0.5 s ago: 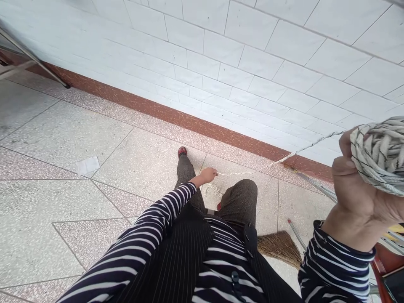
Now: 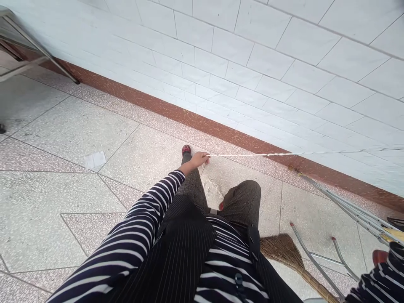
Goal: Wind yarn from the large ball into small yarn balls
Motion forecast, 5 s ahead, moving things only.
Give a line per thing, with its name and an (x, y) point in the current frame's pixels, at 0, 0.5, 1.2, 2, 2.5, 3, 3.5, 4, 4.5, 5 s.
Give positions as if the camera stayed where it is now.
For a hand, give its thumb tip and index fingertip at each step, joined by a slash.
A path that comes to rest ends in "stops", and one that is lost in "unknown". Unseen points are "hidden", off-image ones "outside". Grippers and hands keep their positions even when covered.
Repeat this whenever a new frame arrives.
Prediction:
large white yarn ball: hidden (392, 145) (298, 144) (282, 154) (274, 150) (240, 182) (278, 155) (269, 155) (251, 195) (275, 184)
left hand: (209, 157)/(210, 162) (223, 154)/(226, 148) (240, 180)/(237, 185) (244, 165)/(245, 156) (233, 183)/(227, 190) (236, 159)/(235, 165) (242, 175)/(239, 179) (235, 187)/(229, 193) (238, 174)/(235, 179) (234, 175)/(233, 179)

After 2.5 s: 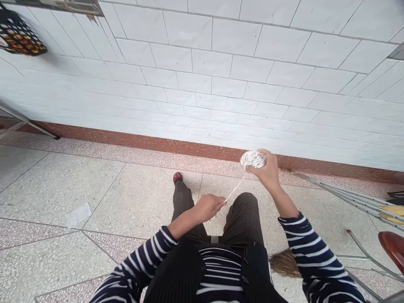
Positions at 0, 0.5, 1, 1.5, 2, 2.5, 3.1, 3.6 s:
large white yarn ball: (253, 160) (230, 200) (255, 165) (250, 166) (242, 211) (257, 195) (268, 184) hidden
left hand: (225, 203)/(222, 211) (223, 177)/(223, 183) (232, 191)/(230, 197) (227, 206)/(223, 215) (227, 192)/(226, 198) (224, 194)/(225, 198) (219, 185)/(224, 183) (212, 191)/(215, 184)
right hand: (246, 169)/(257, 152) (234, 208)/(230, 187) (254, 173)/(266, 159) (245, 178)/(255, 161) (250, 221)/(238, 192) (268, 198)/(254, 173) (276, 190)/(263, 166) unknown

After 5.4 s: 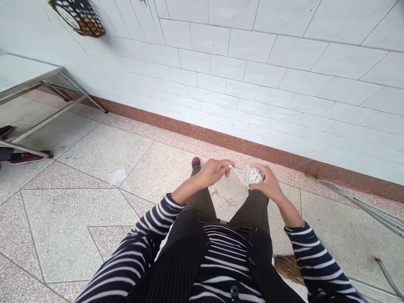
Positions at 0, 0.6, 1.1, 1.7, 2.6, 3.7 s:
large white yarn ball: (253, 176) (269, 184) (272, 169) (278, 156) (249, 196) (287, 165)
left hand: (230, 168)/(231, 176) (251, 161)/(247, 168) (244, 165)/(241, 174) (236, 177)/(235, 185) (237, 181)/(233, 189) (232, 187)/(231, 191)
right hand: (254, 173)/(250, 165) (282, 197)/(267, 166) (282, 177)/(276, 154) (283, 165)/(285, 141) (252, 203)/(247, 184) (292, 173)/(292, 147)

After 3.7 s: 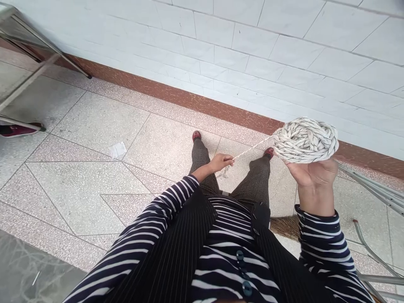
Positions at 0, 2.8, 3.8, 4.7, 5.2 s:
large white yarn ball: (306, 141) outside (315, 100) outside (323, 63)
left hand: (234, 162)/(232, 166) (243, 163)/(243, 167) (247, 150)/(250, 150) (242, 151)/(241, 158) (257, 128)/(261, 118)
right hand: (312, 150)/(316, 119) outside (296, 120)/(337, 82) (375, 50)/outside (294, 101)/(364, 26)

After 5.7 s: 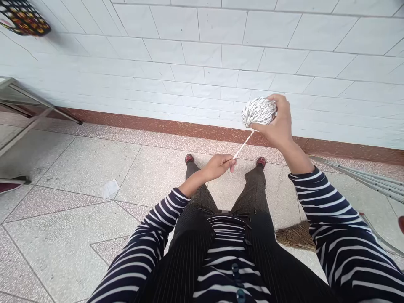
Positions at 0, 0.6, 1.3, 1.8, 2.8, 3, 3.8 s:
large white yarn ball: (259, 112) (244, 168) (255, 159) (251, 155) (273, 134) (300, 128) (263, 114)
left hand: (235, 161)/(234, 171) (237, 153)/(236, 159) (232, 164)/(233, 170) (232, 168)/(234, 173) (222, 175)/(225, 172) (219, 176)/(222, 174) (234, 151)/(237, 158)
right hand: (249, 129)/(262, 104) (250, 176)/(244, 154) (262, 165)/(251, 145) (258, 164)/(249, 139) (280, 145)/(283, 106) (320, 135)/(316, 97) (268, 131)/(270, 105)

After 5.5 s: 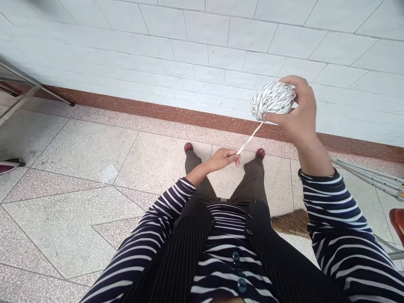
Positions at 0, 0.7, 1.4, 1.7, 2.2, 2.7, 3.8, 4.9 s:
large white yarn ball: hidden (245, 167) (261, 162) (262, 162) (267, 154) (278, 155) (340, 107) (295, 79)
left hand: (241, 156)/(240, 164) (237, 154)/(235, 158) (234, 156)/(234, 160) (233, 158)/(234, 162) (229, 165)/(232, 170) (226, 166)/(228, 169) (212, 161)/(214, 160) (234, 167)/(238, 156)

